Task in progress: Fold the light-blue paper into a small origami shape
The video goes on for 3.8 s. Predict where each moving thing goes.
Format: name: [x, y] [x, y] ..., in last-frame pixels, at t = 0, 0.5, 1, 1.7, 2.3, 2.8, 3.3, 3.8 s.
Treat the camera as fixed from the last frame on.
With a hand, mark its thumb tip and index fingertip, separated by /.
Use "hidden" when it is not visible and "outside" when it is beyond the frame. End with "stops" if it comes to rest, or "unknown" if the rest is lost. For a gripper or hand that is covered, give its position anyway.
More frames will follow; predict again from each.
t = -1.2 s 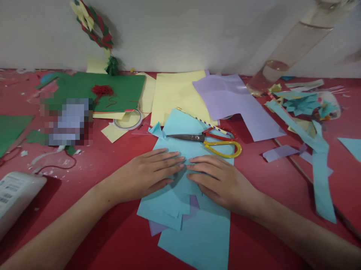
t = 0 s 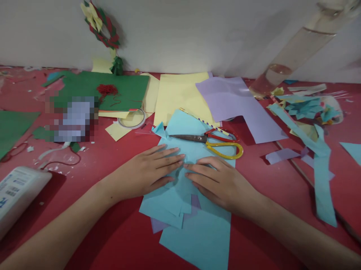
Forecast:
left hand: [174, 181]/[186, 164] [170, 173]/[179, 168] [175, 176]/[185, 162] [166, 173]/[176, 170] [163, 158]/[173, 148] [162, 160]/[173, 150] [162, 157]/[174, 152] [165, 157]/[171, 151]

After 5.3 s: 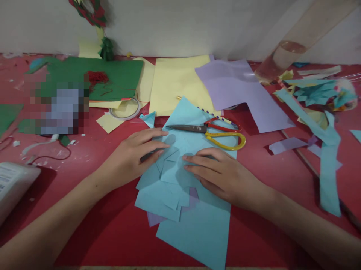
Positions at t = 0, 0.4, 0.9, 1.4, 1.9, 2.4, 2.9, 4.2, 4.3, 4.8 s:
left hand: [161, 152]/[170, 148] [159, 149]/[166, 144] [159, 155]/[169, 147] [160, 156]/[169, 147] [160, 157]/[171, 148] [161, 157]/[172, 148] [161, 157]/[172, 148] [163, 159]/[173, 147] stops

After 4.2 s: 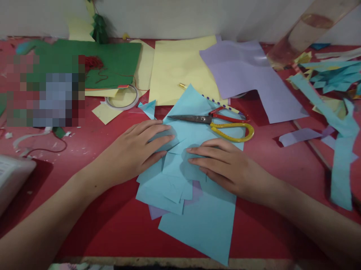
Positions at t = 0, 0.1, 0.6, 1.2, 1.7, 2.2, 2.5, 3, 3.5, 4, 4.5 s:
small light-blue origami paper: [184, 158] [184, 158] [183, 158] [183, 158] [184, 159] [184, 159] [183, 159] [184, 159] [185, 159] [185, 157] [194, 153]
left hand: [164, 152]/[175, 139] [165, 152]/[175, 139] [164, 152]/[174, 139] [164, 158]/[179, 142] [165, 158]/[179, 142] [164, 157]/[180, 141] [165, 160]/[180, 141] [166, 161]/[181, 141] [163, 155]/[183, 150] [166, 156]/[180, 157] [167, 153]/[186, 152]
right hand: [203, 168]/[189, 163] [204, 168]/[187, 164] [204, 169]/[189, 164] [203, 171]/[189, 165] [203, 170]/[189, 164] [203, 171]/[188, 164] [203, 171]/[189, 165] [198, 173]/[188, 167] [202, 171]/[188, 165] [203, 172]/[190, 163] [217, 156]/[203, 158]

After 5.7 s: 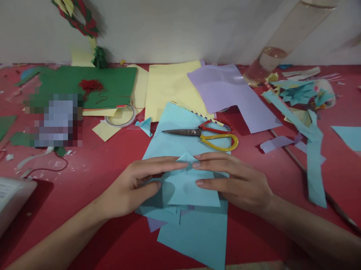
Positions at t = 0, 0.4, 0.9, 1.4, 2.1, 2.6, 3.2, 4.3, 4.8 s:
small light-blue origami paper: [190, 180] [189, 181] [189, 182] [184, 191] [191, 194] [191, 195] [195, 197] [187, 196] [187, 174]
left hand: [157, 184]/[185, 166] [159, 182]/[185, 167] [178, 176]/[191, 166] [178, 175]/[185, 161] [182, 180]/[188, 160] [181, 181]/[189, 164] [180, 183]/[190, 163] [174, 169]/[183, 166] [178, 174]/[187, 168]
right hand: [212, 180]/[198, 186] [220, 170]/[201, 178] [198, 172]/[195, 159] [190, 192]/[185, 171] [199, 176]/[188, 172] [202, 173]/[194, 170] [205, 174]/[195, 176] [199, 180]/[188, 179] [211, 171]/[189, 169]

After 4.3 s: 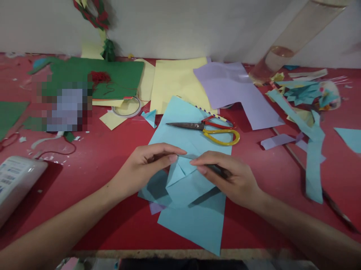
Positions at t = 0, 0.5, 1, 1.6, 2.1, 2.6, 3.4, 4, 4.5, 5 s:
small light-blue origami paper: [188, 181] [189, 162] [189, 168] [190, 166] [192, 156] [188, 162] [184, 165] stops
left hand: [177, 156]/[185, 154] [180, 162]/[189, 157] [181, 167]/[190, 156] [181, 174]/[194, 168] [189, 174]/[193, 158] [168, 165]/[190, 152] [179, 160]/[166, 159] [183, 168]/[192, 150] [181, 164]/[190, 152] [182, 168]/[192, 156]
right hand: [200, 168]/[190, 165] [212, 161]/[191, 156] [212, 164]/[193, 167] [200, 166]/[201, 166] [202, 159]/[207, 159] [209, 161]/[198, 165] [197, 171]/[191, 174] [199, 170]/[191, 170] [197, 179]/[190, 174] [197, 177]/[194, 175]

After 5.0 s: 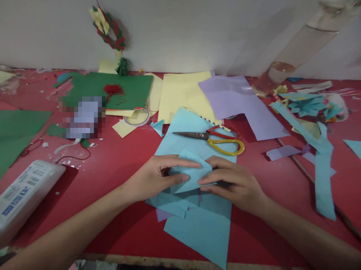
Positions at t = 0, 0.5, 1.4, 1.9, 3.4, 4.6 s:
small light-blue origami paper: [191, 172] [194, 165] [197, 168] stops
left hand: [188, 176]/[198, 166] [197, 180]/[204, 163] [195, 175]/[203, 164] [198, 184]/[199, 164] [196, 175]/[207, 164] [196, 178]/[206, 162]
right hand: [203, 186]/[199, 184] [204, 169]/[209, 161] [206, 164]/[208, 156] [206, 165]/[207, 155] [206, 166]/[208, 159] [208, 166]/[210, 157]

